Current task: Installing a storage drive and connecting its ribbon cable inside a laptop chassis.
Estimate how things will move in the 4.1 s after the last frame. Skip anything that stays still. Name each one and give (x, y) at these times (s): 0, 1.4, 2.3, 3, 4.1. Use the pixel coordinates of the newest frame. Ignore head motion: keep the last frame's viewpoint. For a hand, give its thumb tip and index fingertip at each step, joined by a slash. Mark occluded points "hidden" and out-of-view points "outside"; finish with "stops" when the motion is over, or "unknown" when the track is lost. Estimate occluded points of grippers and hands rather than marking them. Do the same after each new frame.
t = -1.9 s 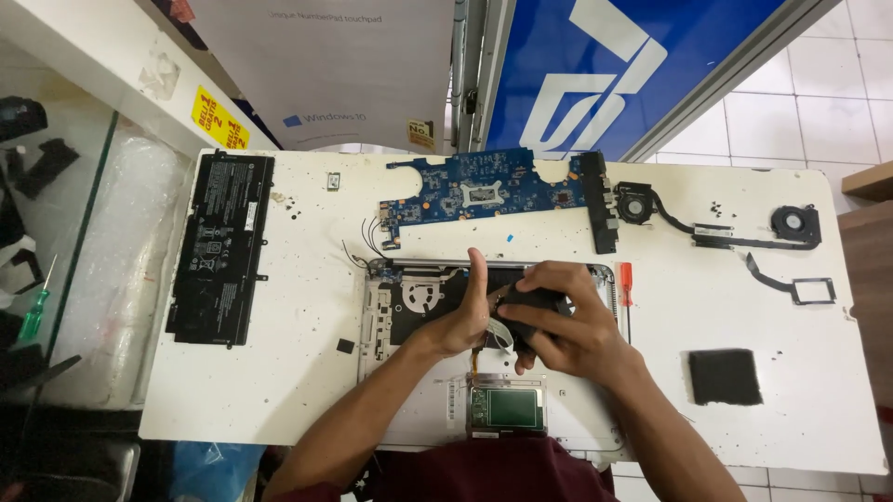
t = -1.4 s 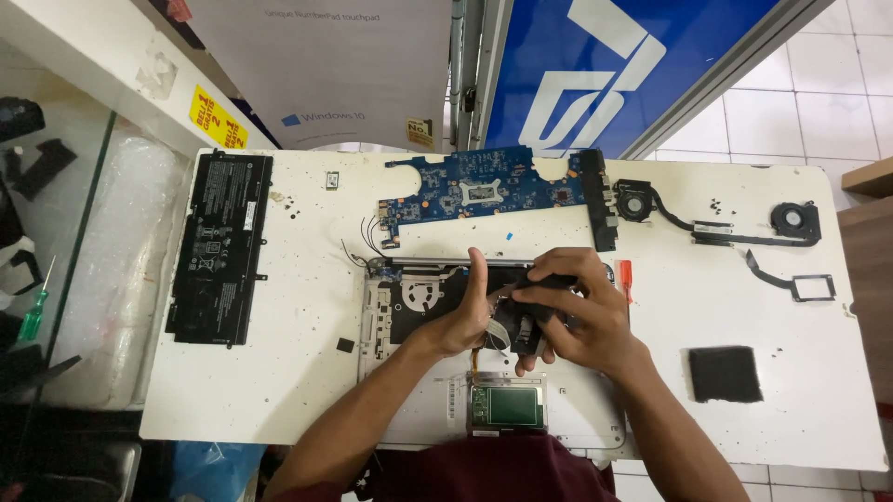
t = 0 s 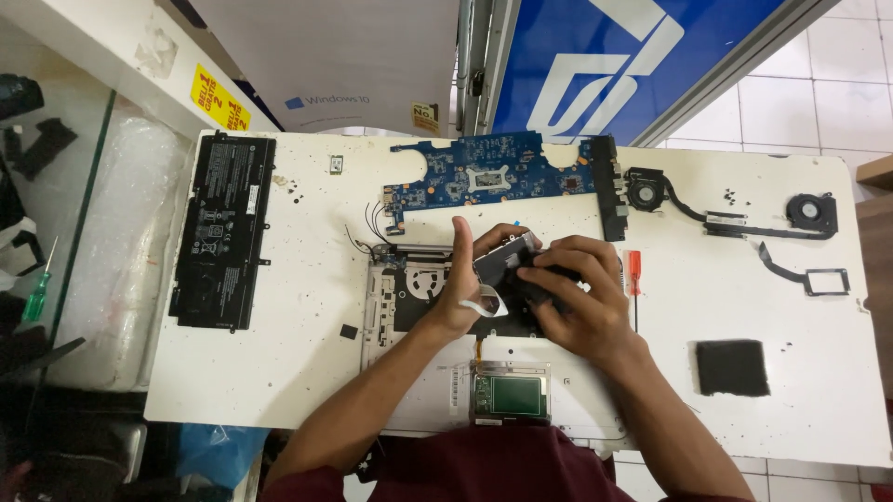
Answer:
black drive module with white ribbon cable: (505, 269) (509, 245) (522, 252) stops
black foam pad: (550, 280) (554, 270) (563, 281) (574, 266) (568, 258)
left hand: (447, 219)/(534, 236) (481, 224)/(518, 198) (497, 227)/(536, 201) (501, 223)/(541, 205) (499, 225)/(541, 209)
right hand: (536, 278)/(523, 275) (546, 277)/(534, 277) (552, 292)/(539, 290) (581, 260)/(555, 263) (561, 250)/(545, 258)

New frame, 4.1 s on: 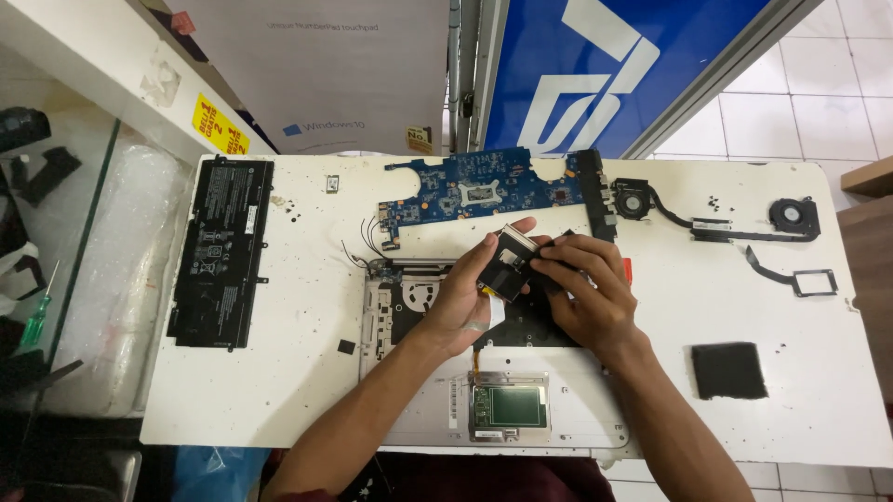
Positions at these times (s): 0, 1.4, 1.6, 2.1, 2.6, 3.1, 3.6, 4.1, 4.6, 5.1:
black foam pad: (554, 264) (562, 267) (563, 263) (555, 255) (560, 264) (554, 254) (539, 262) (534, 260) (554, 248) (545, 260)
left hand: (487, 235)/(528, 220) (493, 238)/(534, 230) (491, 234)/(533, 228) (484, 229)/(526, 226) (493, 224)/(537, 223) (487, 212)/(533, 217) (458, 220)/(516, 230) (446, 221)/(515, 232) (448, 219)/(521, 233) (449, 224)/(520, 241)
right hand: (547, 256)/(533, 265) (552, 269)/(538, 273) (553, 266)/(538, 268) (540, 272)/(528, 269) (533, 273)/(536, 264) (528, 263)/(530, 258) (513, 273)/(512, 271) (507, 276)/(508, 272) (529, 254)/(532, 252) (517, 268)/(520, 266)

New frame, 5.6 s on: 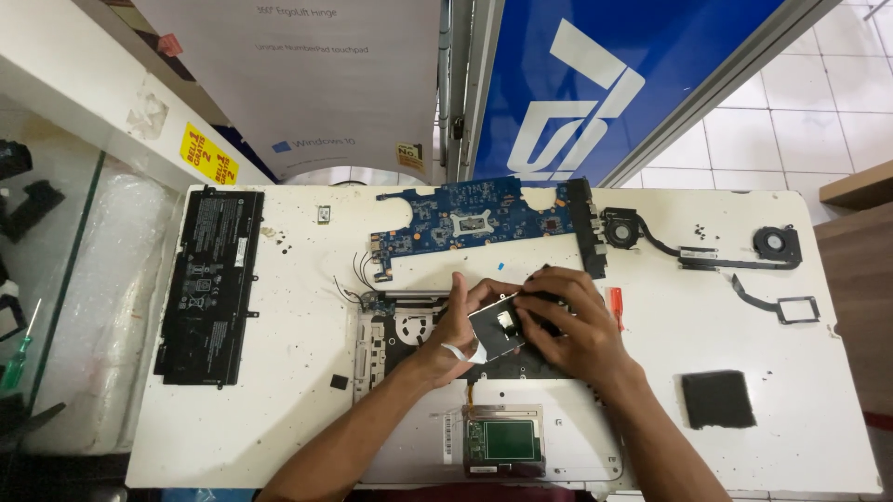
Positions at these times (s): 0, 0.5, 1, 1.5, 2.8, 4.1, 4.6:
black foam pad: (546, 303) (549, 304) (517, 332) (507, 332) (512, 331) (521, 326) (509, 329)
left hand: (446, 275)/(515, 298) (439, 274)/(509, 292) (437, 277)/(501, 307) (447, 280)/(504, 312) (442, 274)/(507, 316) (434, 268)/(506, 300) (445, 270)/(515, 301)
right hand: (516, 306)/(518, 305) (520, 307)/(522, 302) (491, 337)/(491, 337) (487, 337)/(487, 335) (496, 339)/(493, 341) stops

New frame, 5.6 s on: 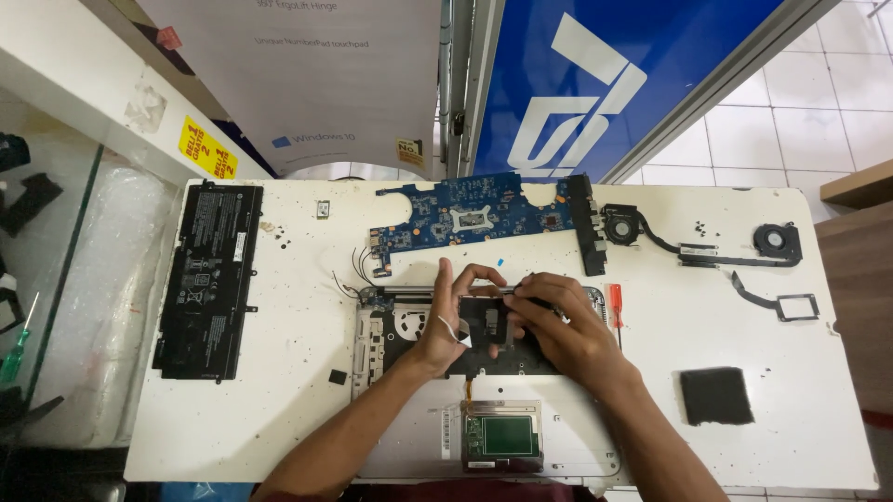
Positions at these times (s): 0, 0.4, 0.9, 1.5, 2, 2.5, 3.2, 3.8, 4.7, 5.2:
black foam pad: (537, 308) (507, 325) (506, 329) (511, 327) (509, 331) (513, 331) (535, 322) (514, 327) (536, 322) (532, 324)
left hand: (436, 258)/(504, 282) (444, 266)/(509, 286) (456, 266)/(513, 284) (453, 264)/(517, 292) (460, 265)/(525, 296) (463, 266)/(523, 298) (456, 264)/(516, 291) (462, 265)/(522, 301) (450, 258)/(516, 285) (449, 258)/(515, 288)
right hand: (515, 309)/(508, 307) (490, 333)/(483, 327) (494, 334)/(480, 332) (499, 339)/(488, 332) (496, 341)/(486, 337) (501, 344)/(491, 336) (517, 334)/(512, 326) (506, 334)/(489, 328) (516, 334)/(515, 327) (514, 333)/(516, 336)

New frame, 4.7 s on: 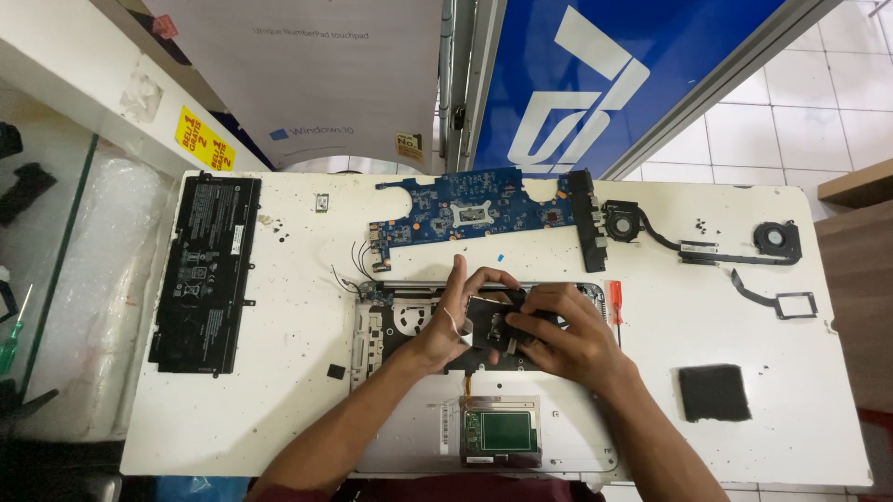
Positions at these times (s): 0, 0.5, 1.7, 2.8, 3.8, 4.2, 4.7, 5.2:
black foam pad: (537, 319) (533, 321) (528, 329) (531, 321) (512, 331) (534, 321) (527, 326) (512, 332)
right hand: (516, 331)/(515, 324) (514, 330)/(517, 333) (509, 342)/(511, 336) (520, 325)/(509, 322) (512, 330)/(490, 333) (524, 322)/(505, 320) (521, 329)/(502, 327) (511, 334)/(487, 335)

